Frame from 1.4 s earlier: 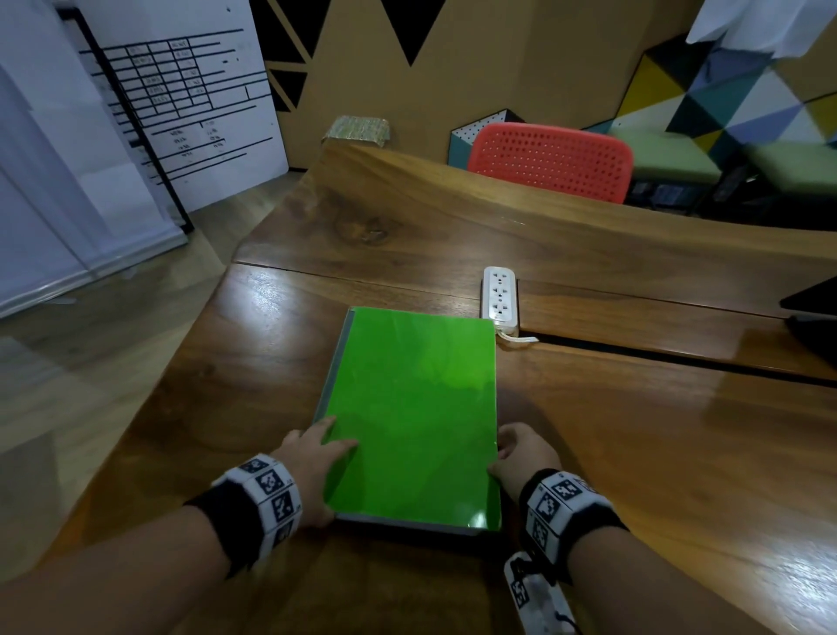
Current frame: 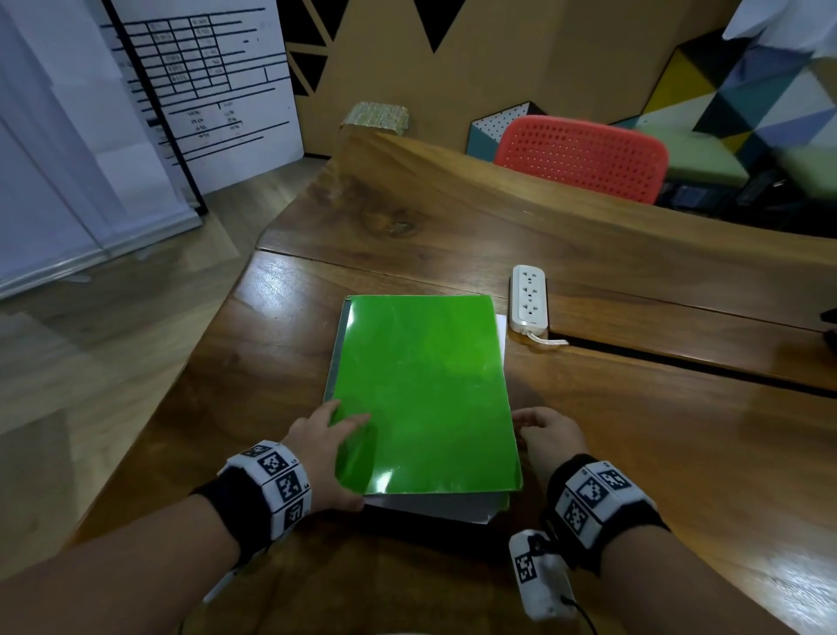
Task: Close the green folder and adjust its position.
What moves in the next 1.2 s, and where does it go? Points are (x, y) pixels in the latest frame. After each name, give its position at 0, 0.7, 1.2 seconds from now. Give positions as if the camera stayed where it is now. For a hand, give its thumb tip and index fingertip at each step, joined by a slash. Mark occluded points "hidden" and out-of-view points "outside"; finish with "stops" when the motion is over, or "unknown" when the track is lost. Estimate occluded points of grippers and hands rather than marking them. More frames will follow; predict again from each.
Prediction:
left hand: (369, 507)/(370, 410) (362, 505)/(389, 446) (341, 481)/(377, 420)
right hand: (526, 434)/(504, 427) (503, 420)/(513, 395) (498, 448)/(500, 438)

